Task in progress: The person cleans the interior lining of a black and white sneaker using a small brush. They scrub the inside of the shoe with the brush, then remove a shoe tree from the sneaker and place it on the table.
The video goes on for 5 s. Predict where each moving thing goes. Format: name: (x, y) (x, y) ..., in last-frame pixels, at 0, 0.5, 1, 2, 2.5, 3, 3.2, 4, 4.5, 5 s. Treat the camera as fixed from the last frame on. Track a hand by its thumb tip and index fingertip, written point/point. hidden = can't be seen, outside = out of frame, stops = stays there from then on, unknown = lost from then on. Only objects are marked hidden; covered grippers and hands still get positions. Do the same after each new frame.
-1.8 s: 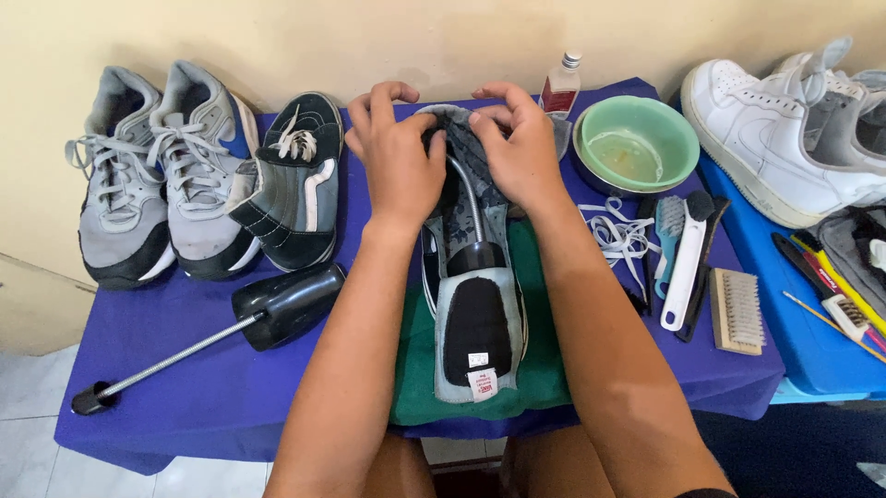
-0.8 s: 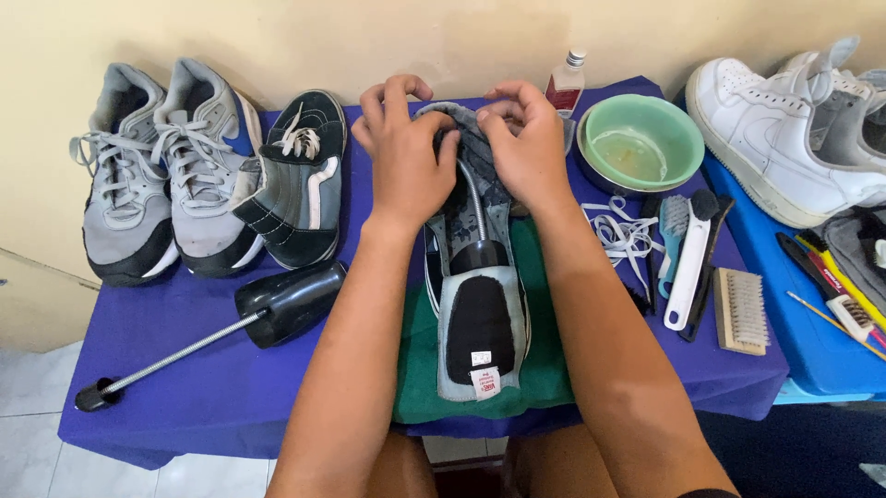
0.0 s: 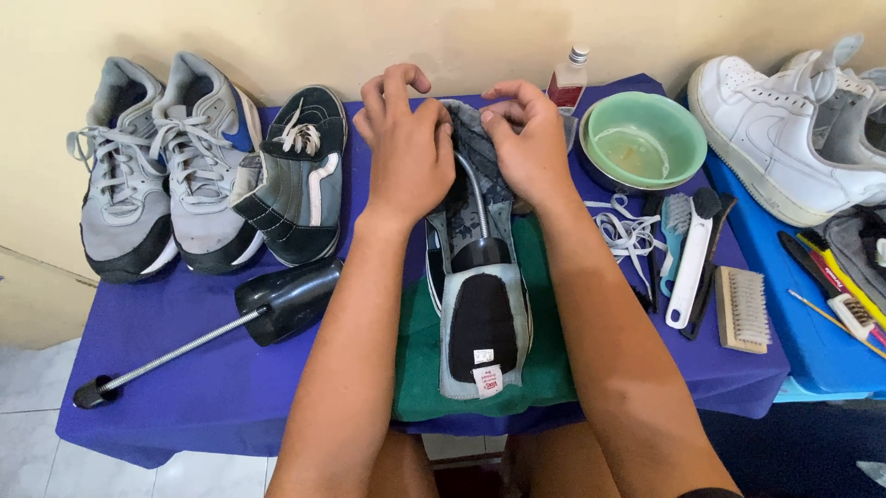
left hand: (440, 128)/(442, 134) (480, 135)/(451, 135) (458, 141)/(445, 144) (498, 197)/(490, 188) (487, 178)/(484, 187) (479, 191)/(468, 189) (481, 198)/(473, 195) (487, 192)/(484, 199) (491, 203)/(484, 197) (493, 197)/(491, 200)
right hand: (487, 114)/(485, 96) (489, 108)/(489, 93) (499, 112)/(500, 89) (524, 160)/(515, 123) (527, 162)/(524, 123) (528, 176)/(538, 132) (531, 176)/(541, 133) (529, 177)/(539, 137) stops

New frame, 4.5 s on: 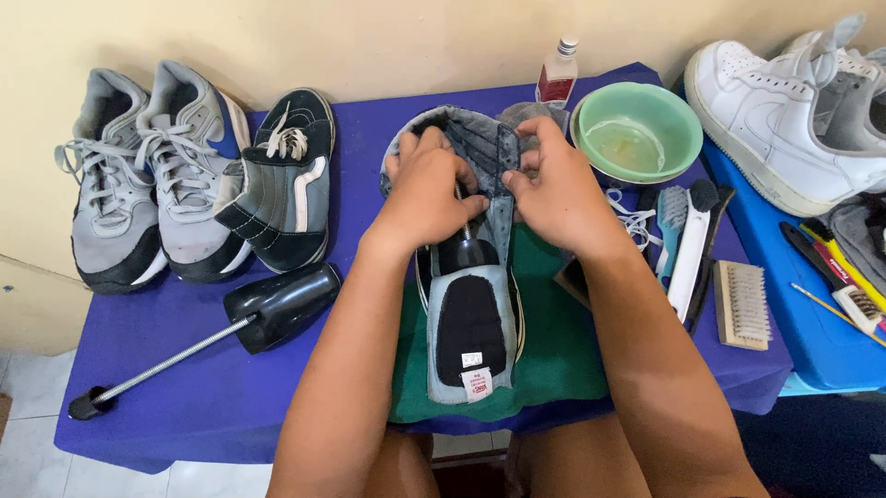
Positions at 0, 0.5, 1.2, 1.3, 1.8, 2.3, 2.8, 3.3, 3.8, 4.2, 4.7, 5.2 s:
left hand: (477, 203)/(470, 197) (480, 196)/(477, 199) (465, 185)/(457, 187) (463, 178)/(458, 181) (470, 200)/(458, 189) (464, 192)/(458, 186) (473, 197)/(463, 192) (479, 195)/(474, 196) (473, 180)/(461, 195) (478, 185)/(470, 190) (485, 194)/(480, 193) (495, 191)/(481, 190)

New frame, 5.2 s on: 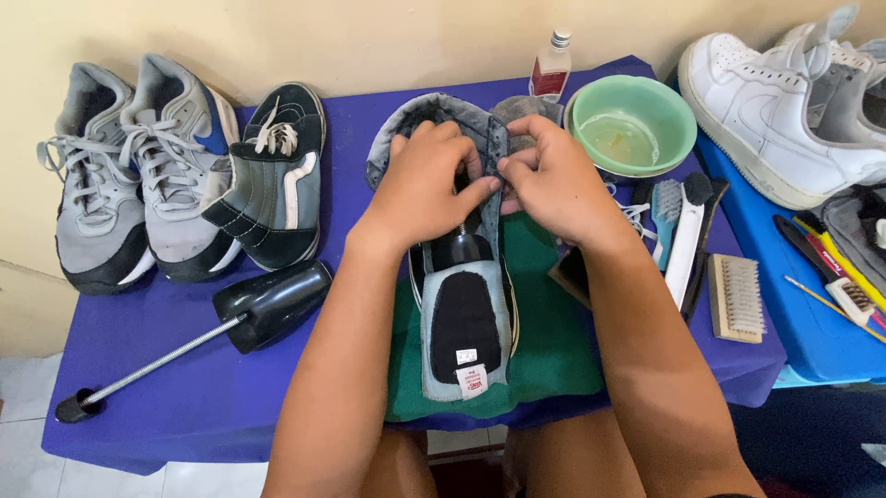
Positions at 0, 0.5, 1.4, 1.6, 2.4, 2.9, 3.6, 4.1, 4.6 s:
left hand: (489, 185)/(474, 185) (478, 184)/(468, 185) (483, 189)/(470, 183) (477, 185)/(470, 182) (469, 168)/(464, 173) (471, 168)/(463, 175) (471, 161)/(465, 170) (472, 174)/(462, 167) (484, 178)/(479, 177)

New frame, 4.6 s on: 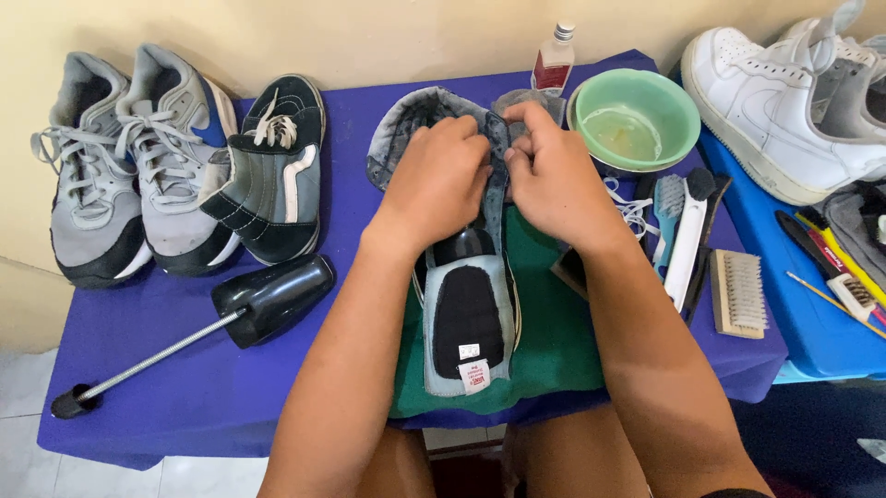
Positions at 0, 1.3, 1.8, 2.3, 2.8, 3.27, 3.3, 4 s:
left hand: (486, 170)/(482, 169) (459, 120)/(459, 126) (464, 184)/(466, 178) (455, 169)/(461, 165) (382, 96)/(379, 92) (422, 180)/(393, 124) (418, 179)/(394, 130) (395, 178)/(390, 128)
right hand: (516, 152)/(500, 122) (513, 149)/(493, 123) (507, 147)/(517, 101) (509, 172)/(514, 122) (472, 179)/(507, 128) (493, 166)/(506, 140) (497, 165)/(510, 140) (488, 165)/(504, 124)

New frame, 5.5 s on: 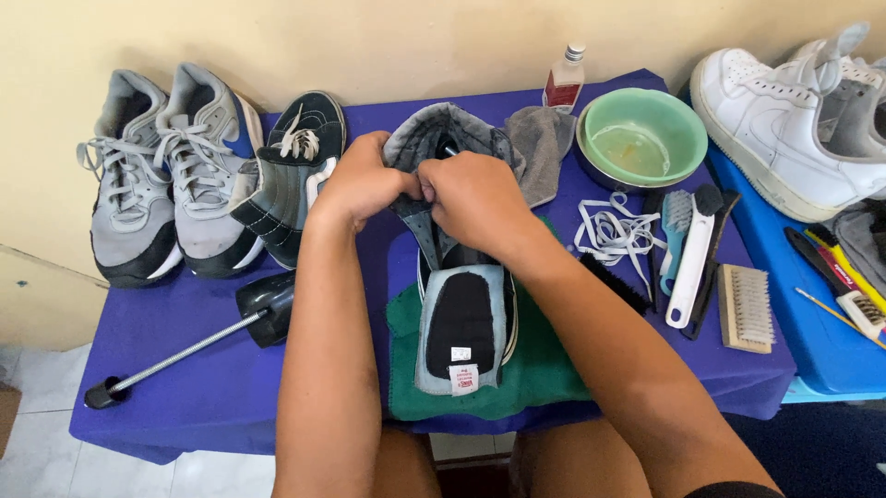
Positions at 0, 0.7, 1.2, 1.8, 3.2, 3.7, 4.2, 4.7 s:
left hand: (422, 200)/(414, 160) (416, 213)/(409, 187) (413, 215)/(413, 188) (414, 202)/(419, 187) (412, 174)/(415, 177) (409, 174)/(413, 181) (415, 174)/(423, 179) (414, 171)/(416, 194)
right hand: (441, 202)/(435, 196) (435, 205)/(437, 185) (450, 187)/(443, 175) (434, 206)/(436, 180) (422, 201)/(431, 171) (449, 188)/(435, 178) (430, 204)/(429, 181) (426, 207)/(428, 177)

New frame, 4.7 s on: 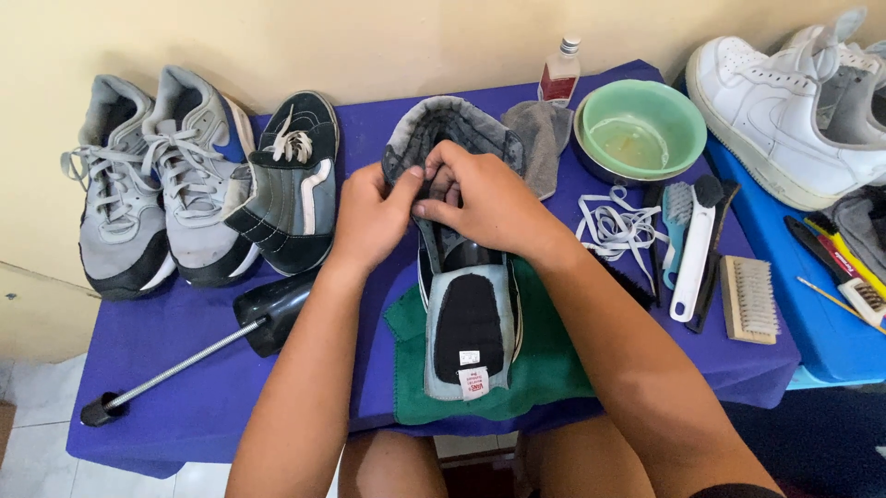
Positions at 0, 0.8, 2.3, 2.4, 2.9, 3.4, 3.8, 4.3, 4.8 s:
left hand: (411, 171)/(414, 194) (416, 210)/(415, 183) (415, 198)/(419, 179) (411, 197)/(416, 181) (405, 191)/(409, 177) (421, 207)/(418, 201) (406, 203)/(414, 202) (408, 205)/(417, 196) (407, 196)/(416, 202)
right hand: (425, 208)/(426, 177) (447, 197)/(439, 174) (431, 200)/(435, 173) (430, 202)/(436, 175) (449, 194)/(443, 174) (437, 200)/(440, 164) (454, 193)/(449, 168) (442, 194)/(443, 172) (435, 200)/(435, 178)

